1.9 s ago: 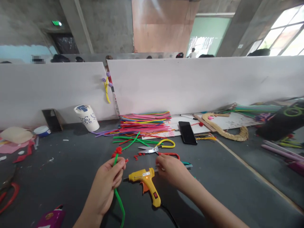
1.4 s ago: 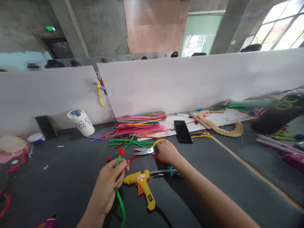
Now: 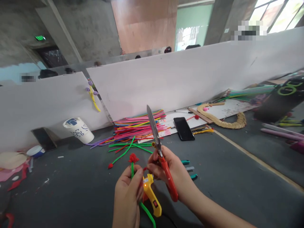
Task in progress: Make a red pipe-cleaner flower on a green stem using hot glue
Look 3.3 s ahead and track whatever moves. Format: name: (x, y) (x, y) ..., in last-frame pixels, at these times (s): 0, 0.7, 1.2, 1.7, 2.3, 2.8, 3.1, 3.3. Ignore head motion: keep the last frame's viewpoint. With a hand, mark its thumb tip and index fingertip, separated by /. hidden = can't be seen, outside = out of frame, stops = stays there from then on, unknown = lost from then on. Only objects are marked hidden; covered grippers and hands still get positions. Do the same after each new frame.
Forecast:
red pipe-cleaner flower on green stem: (133, 160) (128, 155) (128, 159) (129, 159) (128, 159) (128, 157) (129, 158) (128, 162)
scissors with red and yellow handles: (160, 152) (164, 180) (160, 193) (159, 193) (158, 193) (165, 171) (161, 154) (158, 156)
small red pipe-cleaner piece: (145, 169) (139, 164) (143, 172) (143, 172) (145, 172) (139, 165) (139, 169) (141, 175)
left hand: (145, 167)/(140, 172) (141, 163)/(139, 169) (147, 170)/(139, 175) (145, 172)/(138, 173) (141, 169)/(140, 179) (141, 163)/(140, 173) (140, 166)/(140, 177) (141, 172)/(139, 180)
right hand: (147, 166)/(156, 162) (156, 210)/(164, 187) outside/(160, 214) outside/(156, 215) outside/(160, 208) (158, 179)/(166, 184) (163, 155)/(163, 149) (159, 155)/(158, 149)

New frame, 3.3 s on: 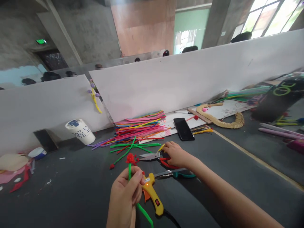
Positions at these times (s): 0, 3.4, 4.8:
red pipe-cleaner flower on green stem: (131, 160) (144, 198) hidden
small red pipe-cleaner piece: (143, 173) (150, 189) hidden
right hand: (160, 155)/(159, 149) (155, 186)/(152, 193) (159, 196)/(151, 203)

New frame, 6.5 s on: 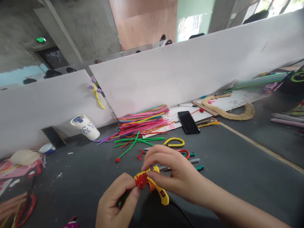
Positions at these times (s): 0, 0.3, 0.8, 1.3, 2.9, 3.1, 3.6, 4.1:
red pipe-cleaner flower on green stem: (141, 181) (141, 182) (139, 189) (133, 198) (132, 220) (133, 220) (137, 226) (137, 222)
yellow hot glue gun: (154, 182) (154, 182) (154, 182) (154, 182) (173, 177) (158, 202) (156, 208) (160, 203)
left hand: (135, 186)/(141, 196) (135, 186)/(142, 196) (137, 193)/(144, 188) (136, 197)/(144, 195) (125, 220)/outside (126, 217)/(133, 222) (132, 224)/(139, 225) (132, 221)/(136, 222)
right hand: (148, 171)/(144, 176) (148, 171)/(147, 178) (151, 167)/(152, 174) (145, 180)/(148, 186) (157, 203)/(157, 199) (142, 215)/(152, 222) (147, 224)/(160, 224) (146, 223)/(159, 223)

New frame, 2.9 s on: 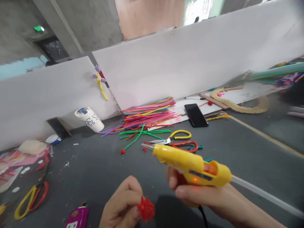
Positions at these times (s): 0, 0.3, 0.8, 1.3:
red pipe-cleaner flower on green stem: (146, 209) (147, 209) (152, 214) (152, 210)
yellow hot glue gun: (190, 168) (176, 192) (173, 198) (177, 193)
left hand: (140, 209)/(150, 220) (140, 206)/(147, 210) (147, 212)/(153, 214) (147, 210)/(151, 210)
right hand: (173, 193)/(171, 189) (158, 205)/(170, 212) (163, 213)/(179, 214) (163, 212)/(178, 214)

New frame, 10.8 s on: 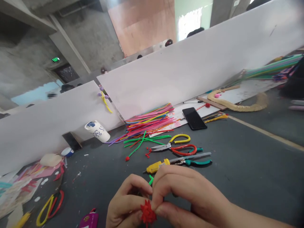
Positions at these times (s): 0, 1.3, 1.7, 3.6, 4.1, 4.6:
red pipe-cleaner flower on green stem: (148, 213) (139, 182) (142, 168) (138, 171) (139, 169) (141, 170)
left hand: (146, 218)/(156, 216) (140, 191)/(143, 180) (139, 178)/(140, 167) (138, 174)/(138, 168) (139, 173)/(140, 166) (139, 171)/(140, 166)
right hand: (157, 206)/(157, 220) (147, 197)/(139, 176) (148, 177)/(139, 162) (145, 165)/(143, 172) (145, 166)/(146, 174) (144, 167)/(144, 164)

